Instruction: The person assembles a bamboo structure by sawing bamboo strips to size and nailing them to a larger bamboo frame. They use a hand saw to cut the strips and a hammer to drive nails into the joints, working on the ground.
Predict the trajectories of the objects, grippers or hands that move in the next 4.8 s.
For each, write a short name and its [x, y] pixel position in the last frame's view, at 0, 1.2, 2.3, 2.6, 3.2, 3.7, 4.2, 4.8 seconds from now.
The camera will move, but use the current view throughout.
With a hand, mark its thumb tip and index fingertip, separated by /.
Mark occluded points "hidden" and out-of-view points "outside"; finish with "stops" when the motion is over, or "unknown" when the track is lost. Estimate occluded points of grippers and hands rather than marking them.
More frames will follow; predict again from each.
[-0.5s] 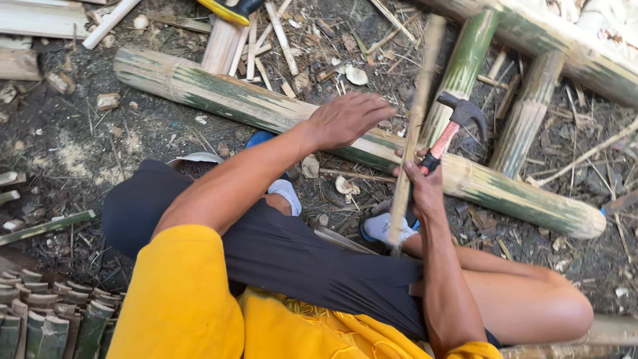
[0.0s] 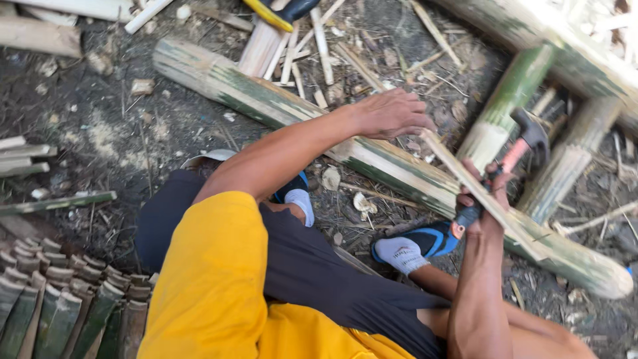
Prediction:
claw hammer with red and black handle: [509, 161] [490, 167] [310, 52] [317, 21] [313, 74] [344, 37] [362, 33] [345, 35]
long thin bamboo strip: [480, 193] [342, 114] [349, 114] [350, 115] [345, 121] [348, 124] stops
left hand: [420, 135]/[430, 130] [348, 116]/[350, 115] [346, 106]/[346, 111] [346, 113]/[346, 116] [347, 113]/[348, 114] [342, 128]/[343, 133] [341, 128]/[342, 133] [336, 133]/[341, 136]
right hand: [512, 178]/[492, 174] [475, 181]/[467, 179] [315, 56]/[315, 48] [322, 31]/[325, 26] [320, 77]/[323, 74] [347, 41]/[346, 52] [350, 41]/[351, 46] [343, 38]/[346, 52]

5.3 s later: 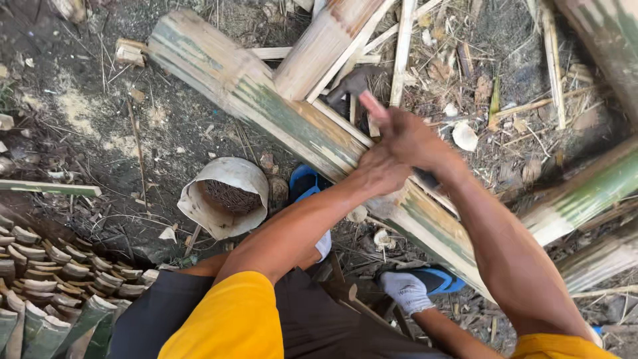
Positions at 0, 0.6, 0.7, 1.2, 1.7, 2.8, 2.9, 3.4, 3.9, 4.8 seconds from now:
claw hammer with red and black handle: [378, 112] [390, 110] [381, 115] [565, 256] [547, 264] [562, 265] [557, 264] [544, 258] [549, 232] [552, 236]
long thin bamboo strip: [404, 171] [399, 167] [398, 170] [392, 159] [399, 156] stops
left hand: [396, 167]/[395, 173] [396, 175]/[393, 176] [401, 176]/[391, 175] [431, 251]/[465, 201] [452, 247]/[458, 196] [422, 251]/[460, 198] [423, 250]/[460, 196] [420, 252]/[456, 198] [428, 254]/[460, 196] [447, 235]/[465, 194]
right hand: [404, 94]/[398, 93] [403, 101]/[403, 102] [391, 122]/[391, 122] [559, 255]/[545, 259] [540, 270]/[526, 271] [560, 269]/[555, 269] [556, 268]/[551, 268] [543, 264]/[540, 263] [552, 236]/[552, 242] [554, 243]/[548, 247]

